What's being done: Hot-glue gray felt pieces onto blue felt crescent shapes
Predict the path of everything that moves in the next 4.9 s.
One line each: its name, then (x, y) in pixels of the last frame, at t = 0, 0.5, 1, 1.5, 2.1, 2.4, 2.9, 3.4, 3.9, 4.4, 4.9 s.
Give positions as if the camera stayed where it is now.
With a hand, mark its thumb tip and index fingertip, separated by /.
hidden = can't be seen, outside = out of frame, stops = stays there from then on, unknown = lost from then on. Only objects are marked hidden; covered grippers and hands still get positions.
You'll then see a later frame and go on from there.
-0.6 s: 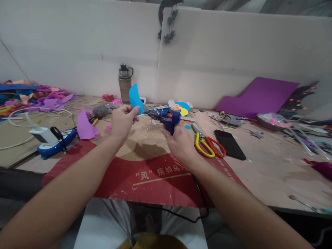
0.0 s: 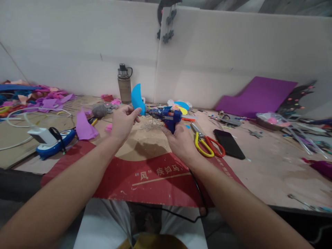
blue hot glue gun: (169, 116) (172, 113) (172, 114) (180, 111) (176, 128) (178, 128) (183, 129) stops
blue felt crescent with gray felt piece: (137, 100) (141, 102) (140, 101) (139, 101) (137, 101) (138, 105) (141, 108) (143, 109) (149, 110) (151, 111) (154, 112)
left hand: (141, 108)/(139, 115) (144, 111)/(142, 116) (143, 110)/(140, 116) (144, 109)/(141, 115) (141, 109)/(139, 114) (142, 110)/(139, 115) (145, 112)/(140, 117) (148, 114)/(144, 119) (152, 117)/(148, 122) (152, 119)/(148, 124) (154, 120)/(150, 126)
right hand: (163, 126)/(165, 126) (166, 124)/(167, 123) (165, 125)/(166, 122) (169, 121)/(172, 120) (175, 124)/(180, 129) (156, 122)/(153, 115) (150, 125)/(152, 116) (154, 119)/(152, 121) (161, 120)/(156, 117) (160, 119)/(160, 122) (161, 118)/(165, 122)

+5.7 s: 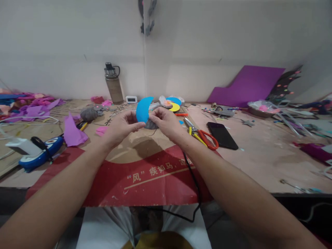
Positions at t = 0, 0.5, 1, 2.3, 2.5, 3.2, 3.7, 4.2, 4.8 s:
blue felt crescent with gray felt piece: (143, 111) (142, 109) (136, 121) (133, 116) (133, 117) (136, 119) (138, 121) (140, 120) (141, 122)
left hand: (146, 124)/(142, 121) (144, 124)/(141, 119) (138, 117)/(140, 114) (139, 119)/(134, 115) (140, 119)/(135, 117) (142, 122)/(139, 120) (145, 124)/(141, 121) (147, 124)/(144, 118) (148, 125)/(144, 126)
right hand: (148, 115)/(153, 119) (145, 118)/(151, 119) (145, 121)/(147, 124) (144, 127)/(144, 129) (143, 125)/(143, 128) (146, 121)/(145, 124) (147, 118)/(147, 120) (150, 114)/(152, 116) (149, 113)/(153, 117)

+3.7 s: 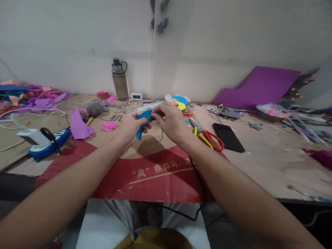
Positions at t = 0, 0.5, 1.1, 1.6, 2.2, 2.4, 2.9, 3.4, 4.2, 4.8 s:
blue felt crescent with gray felt piece: (145, 117) (147, 116) (148, 118) (148, 118) (141, 112) (139, 111) (143, 115) (142, 117) (133, 112) (147, 118)
left hand: (151, 120)/(148, 118) (154, 120)/(150, 115) (155, 122)/(150, 123) (155, 122)/(151, 123) (150, 115)/(146, 116) (149, 114)/(144, 114) (153, 119)/(151, 120) (150, 120)/(150, 120) (139, 114)/(139, 115) (155, 124)/(154, 126)
right hand: (154, 114)/(153, 117) (157, 110)/(160, 113) (157, 109)/(160, 113) (156, 111)/(160, 116) (151, 114)/(156, 119) (148, 119)/(152, 124) (154, 111)/(155, 116) (157, 113)/(157, 112) (144, 128)/(151, 136) (153, 110)/(156, 121)

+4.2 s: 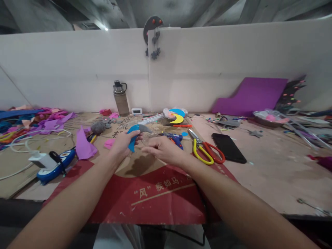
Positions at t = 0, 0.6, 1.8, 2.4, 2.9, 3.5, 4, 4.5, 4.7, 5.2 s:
blue felt crescent with gray felt piece: (135, 130) (147, 137) (145, 135) (143, 135) (143, 137) (139, 132) (140, 134) (140, 133) (139, 133) (130, 129)
left hand: (141, 131)/(140, 132) (156, 141)/(155, 143) (152, 138)/(152, 140) (153, 138)/(152, 138) (150, 141)/(150, 142) (146, 136)/(145, 137) (147, 137)/(146, 138) (147, 136)/(146, 136) (145, 136)/(144, 136) (136, 130)/(136, 129)
right hand: (145, 146)/(152, 154) (152, 130)/(156, 139) (153, 127)/(154, 142) (151, 131)/(154, 141) (154, 127)/(155, 141) (161, 120)/(158, 136) (165, 118)/(158, 135) (155, 130)/(156, 132) (163, 123)/(164, 129) (186, 107)/(185, 122)

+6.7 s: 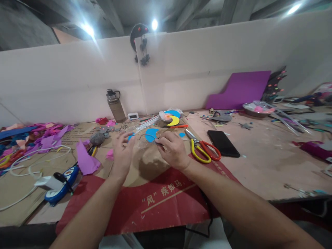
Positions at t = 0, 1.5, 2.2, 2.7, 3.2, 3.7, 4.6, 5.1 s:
blue hot glue gun: (176, 140) (176, 140) (176, 140) (176, 140) (176, 140) (171, 139) (155, 137) (154, 138)
blue felt crescent with gray felt piece: (151, 135) (144, 135) (140, 137) (129, 134) (120, 133) (121, 132) (124, 133) (124, 134)
right hand: (158, 143)/(155, 143) (150, 148)/(149, 140) (150, 147)/(149, 147) (143, 167)/(140, 165) (167, 131)/(164, 132) (172, 145)/(174, 146) (155, 147)/(153, 141) (154, 148)/(153, 140)

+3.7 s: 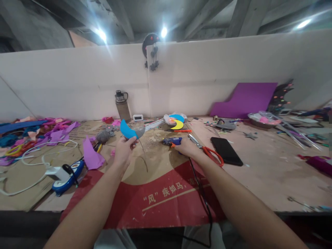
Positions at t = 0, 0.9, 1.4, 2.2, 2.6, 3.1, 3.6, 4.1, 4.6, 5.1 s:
blue hot glue gun: (175, 142) (161, 138) (160, 139) (160, 139) (161, 137) (162, 137) (160, 138) (162, 137) (163, 136) (161, 138)
blue felt crescent with gray felt piece: (128, 131) (131, 132) (131, 133) (131, 132) (134, 132) (135, 132) (131, 131) (134, 131) (136, 131) (133, 131)
left hand: (137, 136)/(134, 136) (139, 138)/(136, 138) (140, 138)/(137, 139) (139, 138)/(137, 139) (141, 139)/(140, 141) (142, 140)/(140, 141) (139, 137)/(137, 138) (141, 139)/(140, 141) (142, 140)/(141, 141) (140, 138)/(139, 139)
right hand: (175, 147)/(177, 149) (159, 147)/(158, 142) (158, 149)/(158, 141) (158, 148)/(157, 139) (159, 147)/(159, 139) (160, 146)/(160, 138) (158, 148)/(158, 139) (160, 146)/(159, 139) (161, 144)/(161, 138) (159, 147)/(158, 139)

